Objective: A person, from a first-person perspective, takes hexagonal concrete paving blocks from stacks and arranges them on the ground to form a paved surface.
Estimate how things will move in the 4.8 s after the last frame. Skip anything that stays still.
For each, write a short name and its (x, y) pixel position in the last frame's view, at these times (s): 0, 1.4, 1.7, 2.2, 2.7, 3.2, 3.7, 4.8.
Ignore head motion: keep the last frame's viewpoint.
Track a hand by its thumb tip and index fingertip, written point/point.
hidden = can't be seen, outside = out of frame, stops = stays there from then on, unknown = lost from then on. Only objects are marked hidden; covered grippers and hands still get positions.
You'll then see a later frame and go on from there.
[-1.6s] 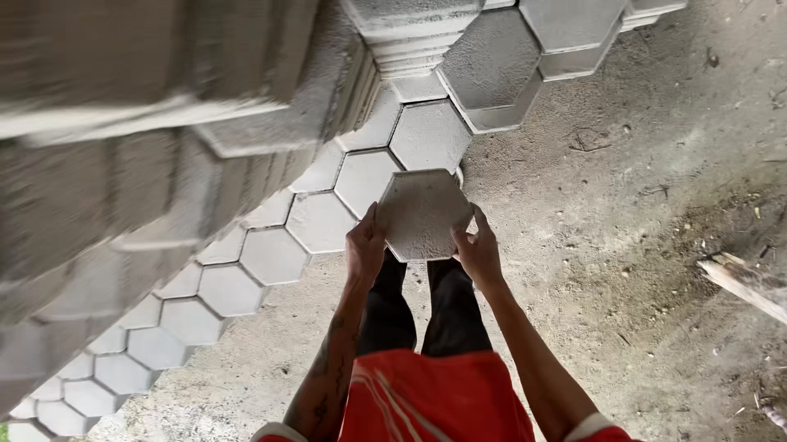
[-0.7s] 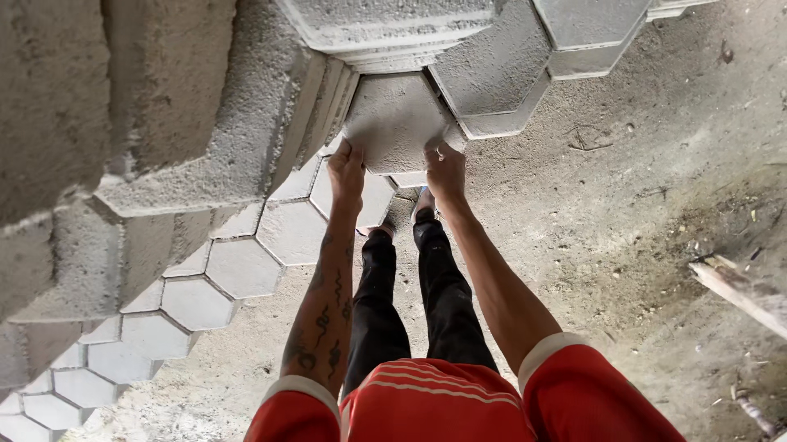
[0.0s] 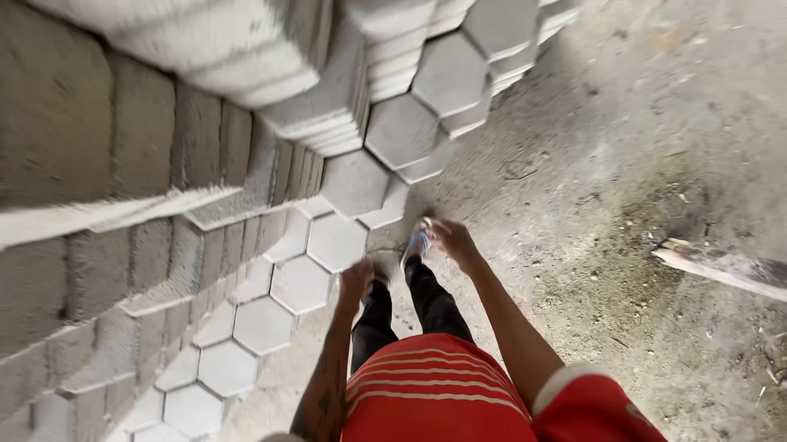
left hand: (364, 262)/(361, 258) outside outside unknown
right hand: (429, 222)/(430, 220) outside outside unknown

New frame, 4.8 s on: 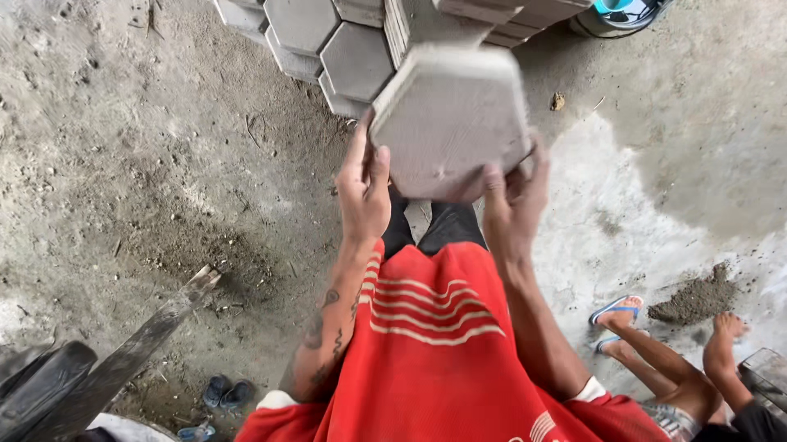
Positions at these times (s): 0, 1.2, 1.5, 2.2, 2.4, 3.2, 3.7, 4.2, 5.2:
light grey hexagonal paving block: (450, 125) (409, 104) (414, 110) (414, 110) (414, 110) (414, 110) (414, 110) hidden hidden
light grey hexagonal paving block: hidden hidden hidden outside outside outside outside (476, 81) (411, 100)
left hand: (381, 148)/(370, 111) (378, 102)/(376, 89) (384, 101)/(372, 91) (441, 51)/(445, 52) outside outside outside (407, 109)/(380, 54) (381, 106)/(375, 91)
right hand: (494, 169)/(531, 135) (441, 118)/(445, 114) (446, 120)/(449, 116) (607, 51)/(589, 39) outside outside outside (527, 139)/(576, 82) (438, 98)/(451, 97)

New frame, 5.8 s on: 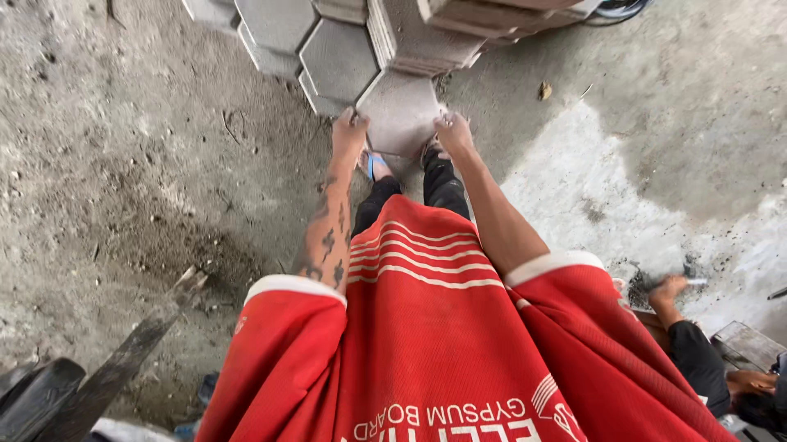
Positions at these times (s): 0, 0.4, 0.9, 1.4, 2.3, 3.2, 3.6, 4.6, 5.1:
light grey hexagonal paving block: (400, 113) (433, 120) (433, 120) (433, 120) hidden hidden hidden hidden hidden
stained grey hexagonal paving block: hidden outside outside outside (467, 134) (409, 128) (407, 126) (443, 127) (443, 127)
left hand: (366, 117)/(351, 110) (403, 106)/(395, 96) outside outside (372, 165)/(370, 128) (369, 129)/(362, 111) (367, 125)/(362, 108) (373, 125)/(364, 118) outside
right hand: (436, 120)/(444, 119) (530, 108)/(518, 93) outside outside (517, 184)/(561, 139) (436, 133)/(450, 118) (437, 136)/(448, 122) (489, 125)/(485, 118) outside

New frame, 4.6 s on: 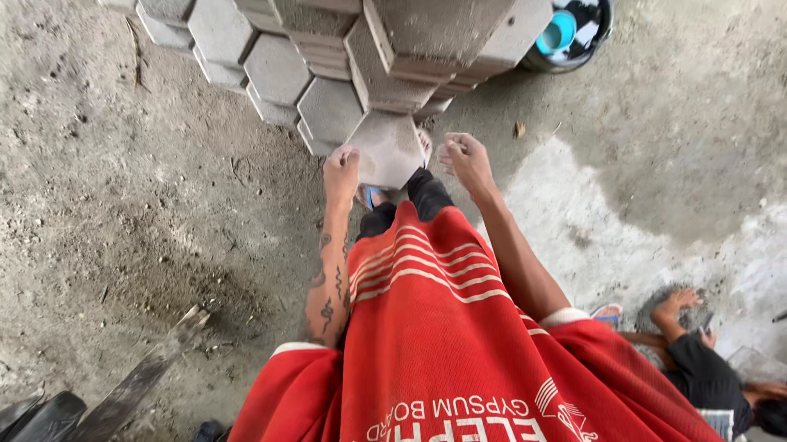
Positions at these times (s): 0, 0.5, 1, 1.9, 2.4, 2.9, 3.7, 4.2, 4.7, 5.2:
dark damp hexagonal paving block: (440, 25) outside (446, 10) (441, 70) (388, 172) (391, 151) (402, 149) stops
hexagonal paving block with brown patches: hidden hidden hidden hidden hidden (428, 54) (428, 54) (431, 2) (414, 48) (414, 47)
left hand: (354, 148)/(348, 145) (402, 29)/(380, 23) (395, 3)/(371, 3) (398, 63)/(368, 46) (362, 166)/(343, 157) (369, 150)/(355, 143) (346, 165)/(341, 158) (400, 56)/(382, 53) (378, 40)/(376, 43) (377, 47)/(363, 48)
right hand: (447, 143)/(445, 138) outside outside (491, 84)/(504, 53) (410, 180)/(426, 163) (414, 159)/(428, 147) (435, 168)/(436, 151) (505, 1)/outside (484, 40)/(492, 31) (459, 34)/(464, 38)

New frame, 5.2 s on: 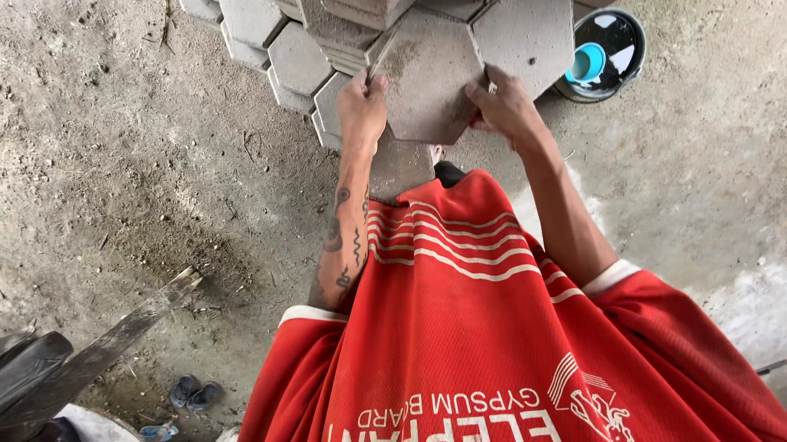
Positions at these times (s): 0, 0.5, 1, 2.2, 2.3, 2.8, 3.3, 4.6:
hexagonal paving block with brown patches: (425, 76) (387, 168) stops
left hand: (385, 80)/(373, 75) (350, 147)/(331, 145) (350, 161)/(343, 156) (346, 171)/(344, 158) (346, 176)/(340, 161) (349, 181)/(339, 160) (325, 166)/(329, 159) outside
right hand: (464, 82)/(471, 83) (415, 182)/(432, 161) (409, 185)/(427, 172) (417, 191)/(433, 175) (399, 194)/(434, 174) (412, 194)/(434, 174) (361, 185)/(395, 174) outside

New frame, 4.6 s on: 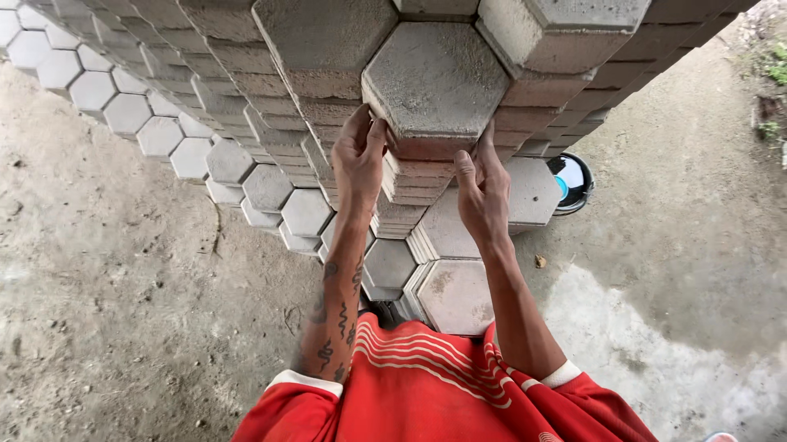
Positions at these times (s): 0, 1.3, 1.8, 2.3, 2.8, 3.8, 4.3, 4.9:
rough grey hexagonal paving block: (435, 81) (459, 117) (462, 122) (454, 155) (349, 232) (380, 264) (392, 261) (393, 259)
left hand: (381, 120)/(368, 103) (410, 102)/(375, 94) (418, 113)/(384, 113) (395, 183)/(383, 152) (286, 231)/(294, 206) (366, 252)/(369, 244) (369, 254)/(369, 256) (373, 248)/(377, 240)
right hand: (461, 155)/(488, 119) (512, 122)/(517, 131) (505, 125)/(519, 137) (484, 195)/(519, 162) (357, 276)/(401, 263) (389, 275)/(397, 286) (381, 288)/(384, 293) (397, 288)/(390, 288)

